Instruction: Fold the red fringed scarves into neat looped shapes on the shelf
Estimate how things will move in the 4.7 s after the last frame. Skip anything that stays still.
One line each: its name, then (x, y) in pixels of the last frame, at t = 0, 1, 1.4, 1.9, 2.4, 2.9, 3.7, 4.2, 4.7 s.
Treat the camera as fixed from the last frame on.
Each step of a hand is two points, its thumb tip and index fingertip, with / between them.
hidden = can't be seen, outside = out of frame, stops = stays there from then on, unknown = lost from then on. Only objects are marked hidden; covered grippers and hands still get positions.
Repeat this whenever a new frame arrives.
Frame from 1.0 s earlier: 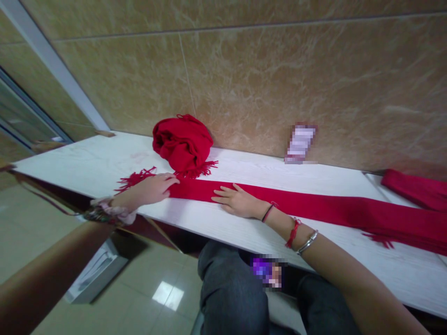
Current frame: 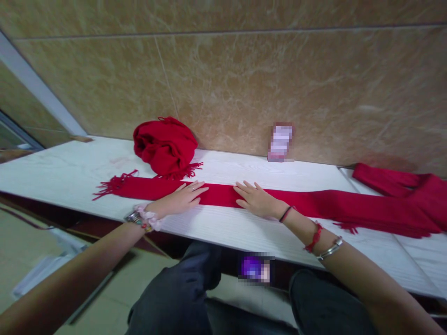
long red fringed scarf: (262, 199) (262, 199) (262, 199) (262, 199) (251, 196) (244, 197) (244, 195) (245, 194) (300, 173)
left hand: (200, 197)/(208, 189) (246, 196)/(249, 187) (244, 196)/(248, 186) (243, 195)/(247, 186) (248, 188)/(253, 183) (250, 190)/(252, 187) (253, 189)/(253, 189) (255, 186)/(256, 185) (312, 151)/(313, 148)
right hand: (237, 200)/(233, 187) (270, 203)/(265, 191) (303, 198)/(296, 185) (282, 204)/(277, 191) (264, 212)/(257, 203) (259, 205)/(252, 204) (249, 202)/(249, 205) (255, 202)/(255, 208) (327, 171)/(316, 174)

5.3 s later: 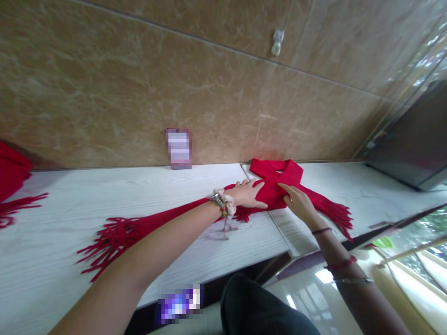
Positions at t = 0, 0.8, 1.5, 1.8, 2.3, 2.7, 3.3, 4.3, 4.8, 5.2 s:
long red fringed scarf: (213, 205) (170, 203) (169, 202) (171, 201) (169, 201) (165, 205) (159, 208) (180, 207) (188, 204) (185, 206)
left hand: (268, 209)/(265, 184) (163, 211)/(178, 191) (169, 201)/(178, 194) (164, 204)/(178, 195) (187, 201)/(193, 185) (192, 209)/(201, 192) (172, 209)/(196, 193) (193, 215)/(201, 196) (119, 222)/(132, 207) (113, 222)/(119, 225)
right hand: (287, 195)/(279, 184) (231, 178)/(220, 172) (239, 193)/(231, 184) (238, 194)/(230, 185) (224, 185)/(218, 176) (220, 189)/(215, 181) (227, 188)/(221, 181) (237, 189)/(230, 181) (242, 184)/(237, 172) (158, 235)/(145, 232)

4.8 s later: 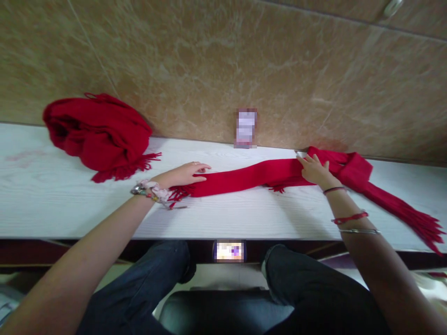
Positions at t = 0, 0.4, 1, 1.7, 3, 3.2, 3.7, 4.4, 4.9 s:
long red fringed scarf: (250, 176) (252, 177) (253, 176) (257, 176) (256, 174) (258, 173) (255, 175) (256, 173) (275, 153)
left hand: (206, 179)/(210, 170) (205, 177)/(205, 181) (203, 188)/(209, 189) (210, 193)/(215, 192) (210, 184)/(208, 188) (209, 182)/(207, 187) (211, 193)/(213, 196) (203, 191)/(210, 192) (238, 155)/(252, 141)
right hand: (302, 167)/(296, 155) (235, 194)/(225, 190) (236, 189)/(227, 186) (236, 193)/(227, 189) (248, 180)/(247, 185) (247, 180)/(248, 185) (247, 189)/(246, 189) (242, 181)/(241, 182) (281, 135)/(269, 129)

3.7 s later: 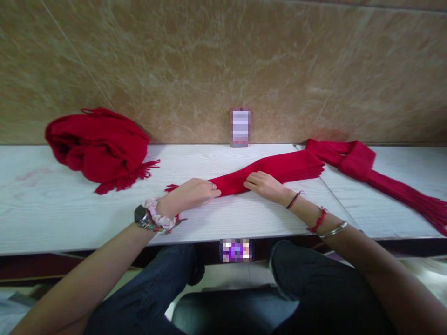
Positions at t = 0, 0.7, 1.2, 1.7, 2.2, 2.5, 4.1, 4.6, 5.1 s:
long red fringed scarf: (253, 173) (254, 171) (270, 150) (292, 165) (289, 163) (292, 163) (219, 172) (232, 175) (228, 177)
left hand: (210, 195)/(213, 197) (202, 194)/(210, 194) (233, 155)/(247, 139) (286, 162)/(293, 156) (283, 169)/(288, 159) (296, 178)/(295, 155) (210, 167)/(213, 171) (203, 170)/(217, 155) (208, 184)/(223, 166)
right hand: (246, 188)/(245, 188) (240, 180)/(240, 182) (274, 131)/(262, 126) (322, 160)/(305, 152) (319, 164)/(303, 153) (306, 147)/(298, 142) (232, 159)/(234, 157) (233, 169)/(233, 163) (239, 167)/(236, 153)

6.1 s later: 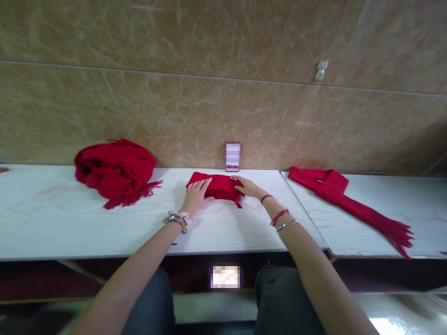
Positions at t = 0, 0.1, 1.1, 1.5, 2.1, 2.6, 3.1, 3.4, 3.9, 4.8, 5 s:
long red fringed scarf: (217, 187) (217, 187) (219, 186) (217, 182) (212, 182) (210, 183) (211, 183) (216, 187) (202, 194) stops
left hand: (213, 196)/(212, 179) (213, 196)/(212, 179) (212, 192)/(217, 179) (210, 187)/(211, 172) (207, 180)/(206, 168) (206, 179)/(204, 169) (197, 177)/(198, 166) (190, 182)/(193, 175) (168, 195)/(168, 189) (219, 197)/(223, 189) (220, 197)/(222, 189)
right hand: (236, 187)/(230, 178) (237, 186)/(231, 177) (250, 196)/(245, 193) (244, 190)/(241, 187) (231, 192)/(227, 193) (218, 202)/(213, 194) (240, 205)/(235, 195) (276, 205)/(270, 197) (274, 199)/(269, 191) unknown

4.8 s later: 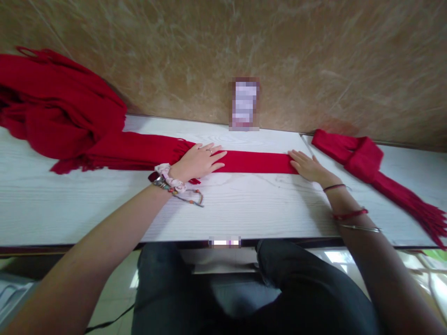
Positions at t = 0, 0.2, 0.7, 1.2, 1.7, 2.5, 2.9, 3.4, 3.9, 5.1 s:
left hand: (222, 164)/(228, 153) (225, 164)/(227, 153) (235, 175)/(237, 160) unknown

